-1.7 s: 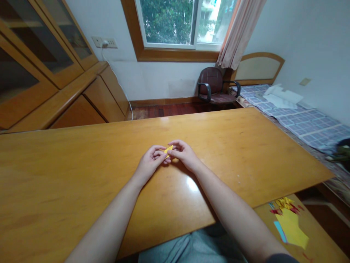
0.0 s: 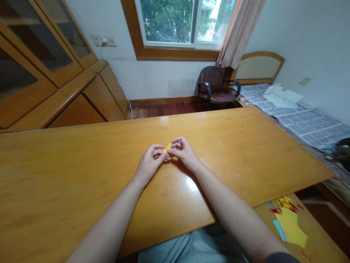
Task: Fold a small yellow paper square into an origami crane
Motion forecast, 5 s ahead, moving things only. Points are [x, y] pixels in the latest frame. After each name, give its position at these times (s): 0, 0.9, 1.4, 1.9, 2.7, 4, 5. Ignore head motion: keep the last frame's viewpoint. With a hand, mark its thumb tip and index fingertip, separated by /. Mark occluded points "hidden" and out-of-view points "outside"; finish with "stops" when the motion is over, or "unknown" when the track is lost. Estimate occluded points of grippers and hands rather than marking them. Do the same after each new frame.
left hand: [168, 154]/[163, 149] [169, 156]/[166, 157] [169, 157]/[166, 159] [167, 154]/[166, 156] [169, 155]/[168, 158] [163, 151]/[163, 153] [164, 151]/[163, 154]

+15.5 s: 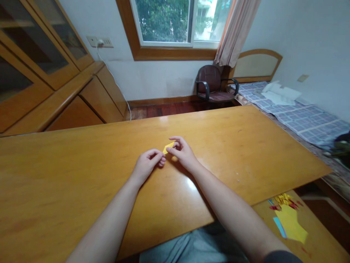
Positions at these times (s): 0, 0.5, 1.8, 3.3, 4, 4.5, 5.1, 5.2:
left hand: [164, 154]/[163, 158] [164, 154]/[163, 157] [165, 154]/[162, 153] [160, 151]/[161, 149] stops
right hand: [168, 149]/[170, 140] [168, 149]/[170, 141] [167, 150]/[168, 146] [168, 149]/[167, 147] [168, 151]/[165, 151] [166, 153]/[163, 152] stops

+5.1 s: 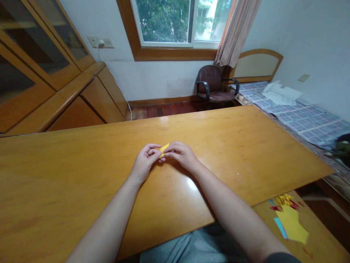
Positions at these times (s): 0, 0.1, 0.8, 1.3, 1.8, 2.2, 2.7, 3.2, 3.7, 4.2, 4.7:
right hand: [165, 155]/[164, 155] [165, 154]/[164, 155] [166, 153]/[165, 153] [168, 151]/[166, 152] [168, 151]/[167, 151] [168, 151]/[167, 151] [167, 151]/[167, 150] [167, 151]/[167, 151] [168, 151]/[166, 151] [167, 151]/[169, 145] [168, 150]/[172, 141]

